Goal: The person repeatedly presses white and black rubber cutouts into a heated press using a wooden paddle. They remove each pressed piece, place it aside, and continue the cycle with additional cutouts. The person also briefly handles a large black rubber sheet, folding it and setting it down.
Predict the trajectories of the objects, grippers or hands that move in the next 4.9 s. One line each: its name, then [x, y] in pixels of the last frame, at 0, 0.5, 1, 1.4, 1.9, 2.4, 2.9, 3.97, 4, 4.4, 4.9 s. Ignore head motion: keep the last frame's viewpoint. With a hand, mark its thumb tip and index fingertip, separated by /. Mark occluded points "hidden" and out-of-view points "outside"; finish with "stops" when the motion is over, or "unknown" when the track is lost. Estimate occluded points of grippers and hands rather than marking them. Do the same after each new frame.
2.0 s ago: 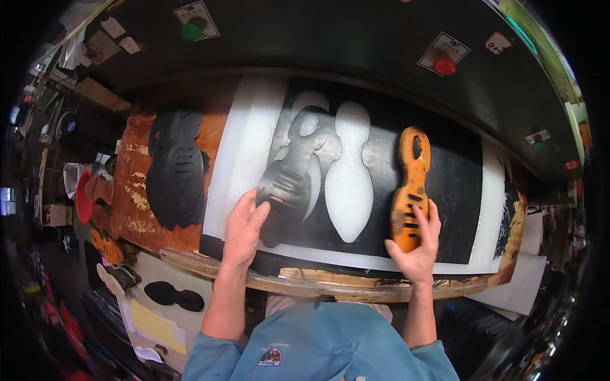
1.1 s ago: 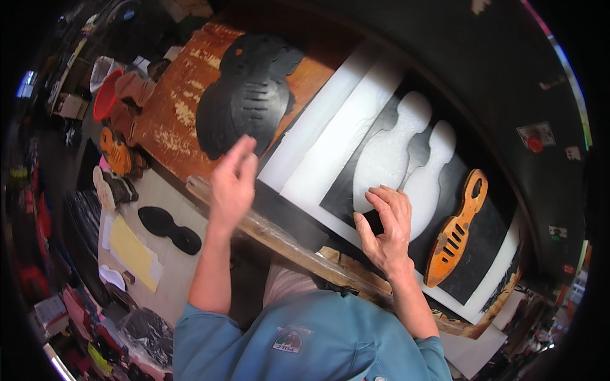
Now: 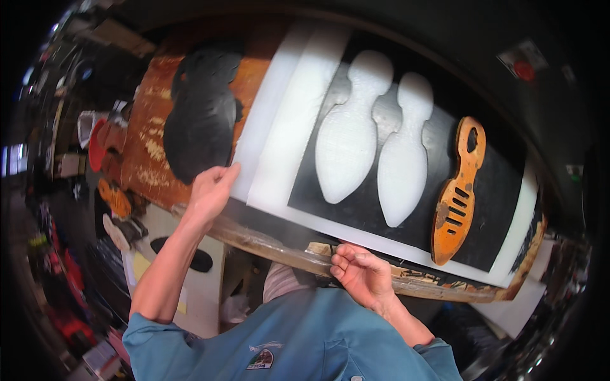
black rubber pieces with curved slits: hidden hidden hidden hidden hidden hidden [265, 218] [141, 190] [142, 185] [205, 197] [435, 166]
white plastic cutting board: [372, 152] [372, 150] [388, 148] [400, 145] [400, 146] [409, 146] [426, 156] [408, 167] stops
left hand: [237, 166]/[235, 181] [213, 162]/[219, 181] [243, 205]/[253, 193] [286, 216]/[278, 206] [308, 226]/[296, 215] [324, 221]/[319, 189] [256, 244]/[249, 212] [125, 188]/[124, 172] [126, 180]/[126, 165] [150, 195]/[153, 195] unknown
right hand: [358, 254]/[342, 246] [332, 230]/[329, 218] [373, 207]/[353, 182] [375, 194]/[354, 173] [374, 194]/[357, 173] [384, 195]/[364, 173] [400, 210]/[383, 193] [373, 283]/[348, 276] [373, 282]/[350, 274] [242, 183]/[235, 170] [439, 193]/[437, 169]

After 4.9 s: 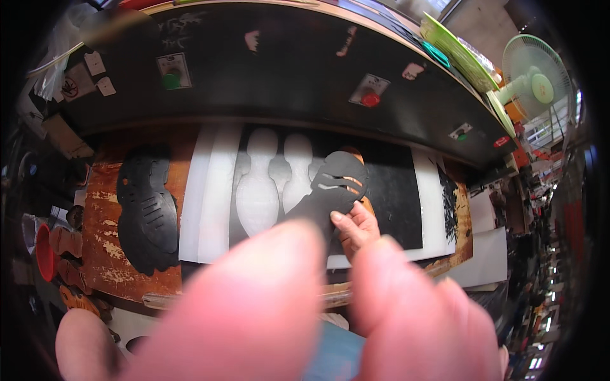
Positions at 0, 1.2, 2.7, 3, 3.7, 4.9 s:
black rubber pieces with curved slits: [324, 200] [382, 231] [479, 96] stops
left hand: [282, 290]/[321, 264] [434, 275]/[451, 253] [515, 185]/[512, 171] [510, 184]/[506, 170] [503, 193]/[500, 177] [503, 206]/[500, 187]
right hand: [333, 215]/[327, 201] [395, 231]/[391, 220] [483, 86]/[484, 83] [484, 85]/[485, 84] [494, 90]/[491, 91] [494, 88]/[490, 89]

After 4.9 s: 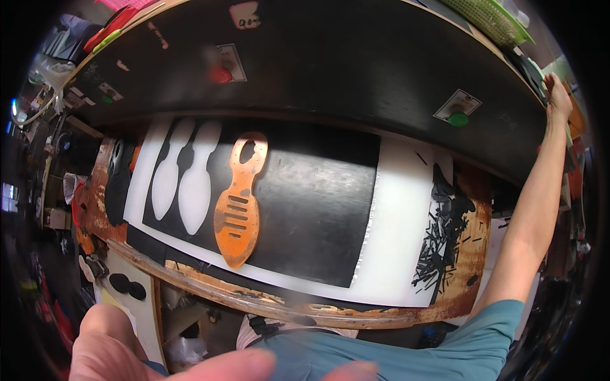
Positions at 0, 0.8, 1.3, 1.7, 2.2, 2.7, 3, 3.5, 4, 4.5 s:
orange sole-shaped cutting die: [239, 198] [239, 198] [239, 198] [244, 191] [229, 182] [235, 180] [236, 181] [238, 179] stops
left hand: [202, 360]/[206, 316] [181, 352]/[193, 312] [79, 275]/[74, 251] [190, 212]/[187, 191] [179, 221]/[185, 202] [92, 238]/[93, 227] [88, 227]/[91, 215] [84, 229]/[87, 218] [85, 232]/[88, 222] [77, 218]/[79, 207]

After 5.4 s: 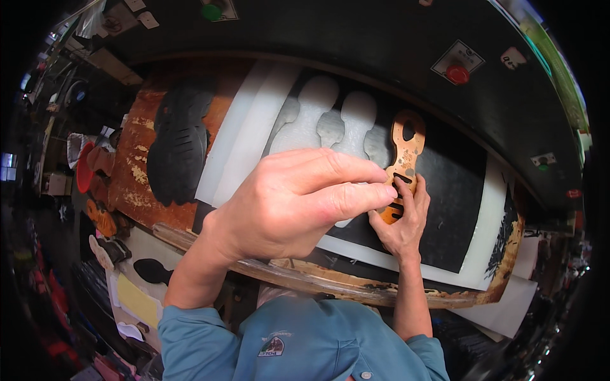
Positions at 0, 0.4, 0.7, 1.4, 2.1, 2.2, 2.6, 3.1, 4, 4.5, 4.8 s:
orange sole-shaped cutting die: [403, 167] [399, 171] [402, 169] [395, 169] [391, 181] [391, 181] [389, 205] hidden hidden [374, 248] [360, 268]
worn wooden sliding press tray: [329, 186] [329, 186] [329, 186] [329, 186] [348, 196] [350, 194] [360, 217] [380, 243] [384, 251] [342, 286] [301, 311]
left hand: [352, 207]/[387, 192] [348, 192]/[363, 171] [341, 205]/[348, 177] [345, 207]/[355, 178] [325, 277]/[329, 267] [322, 275]/[324, 269] [321, 262]/[318, 264] [319, 242]/[312, 246] [327, 242]/[317, 241] [309, 294]/[302, 296] [310, 325]/[312, 327]
right hand: [375, 213]/[396, 180] [374, 214]/[395, 182] [380, 216]/[399, 184] [371, 216]/[390, 183] [370, 226]/[393, 199] [371, 226]/[392, 199] [377, 223]/[406, 200] [534, 260]/[527, 259] [454, 265]/[449, 268] [436, 305]/[428, 309] [351, 308]/[381, 289]

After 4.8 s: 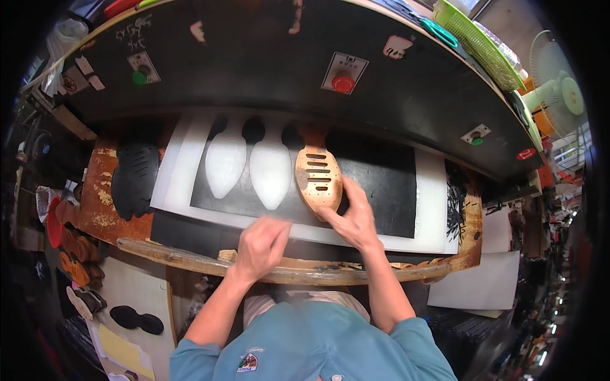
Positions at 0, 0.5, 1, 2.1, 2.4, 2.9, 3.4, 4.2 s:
orange sole-shaped cutting die: [317, 170] [322, 174] [337, 184] [325, 179] stops
black slotted rubber sole: hidden hidden [323, 194] [242, 204] [245, 207] [228, 192] [144, 161] [157, 155]
small black rubber offcut: hidden hidden hidden [266, 166] [267, 164] [296, 153] [448, 202] hidden
left hand: [284, 231]/[287, 226] [286, 193]/[290, 171] [328, 228]/[324, 204] [218, 233]/[224, 214] [233, 224]/[235, 210] [215, 211]/[216, 197] [134, 175]/[126, 166] [244, 192]/[246, 178]
right hand: [322, 206]/[343, 176] [320, 211]/[331, 174] [344, 218]/[343, 183] [315, 223]/[328, 191] [266, 182]/[274, 156] [304, 140]/[298, 151] [447, 201]/[460, 205] [360, 219]/[372, 198]

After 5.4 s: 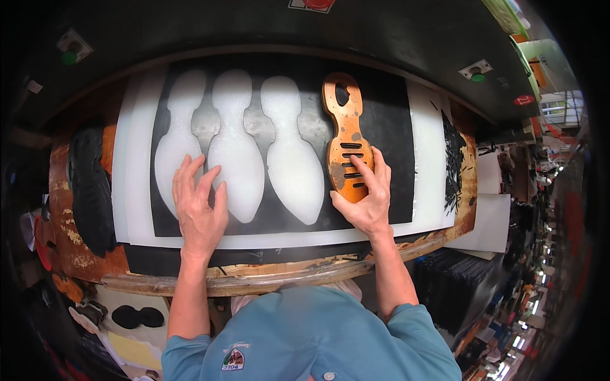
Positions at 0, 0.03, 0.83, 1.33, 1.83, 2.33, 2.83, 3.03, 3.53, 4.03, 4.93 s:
orange sole-shaped cutting die: [348, 139] [347, 139] [354, 174] [363, 228] [363, 228] [363, 228] [363, 228] [363, 228] [346, 235] [390, 256] [394, 251]
black slotted rubber sole: hidden hidden hidden hidden hidden hidden hidden hidden hidden [371, 237] [290, 230]
worn wooden sliding press tray: [267, 171] [267, 171] [285, 189] [304, 179] [313, 175] [314, 177] [298, 208] [294, 223] [283, 236] stops
left hand: [217, 187]/[215, 170] [218, 188]/[215, 170] [275, 255]/[278, 257] [269, 212]/[260, 221] [263, 193]/[250, 206] [264, 200]/[249, 214] [274, 270]/[266, 281] [282, 292]/[275, 302] [311, 221]/[312, 202] [319, 216]/[311, 189] [268, 269]/[275, 254]
right hand: [337, 193]/[352, 159] [337, 193]/[351, 159] [340, 192]/[344, 173] [494, 148]/[485, 144] [416, 174]/[414, 173] [408, 184]/[404, 184] [382, 218]/[389, 198] [412, 192]/[425, 179] [322, 241]/[351, 210] [382, 259]/[384, 208] [391, 251]/[387, 205]

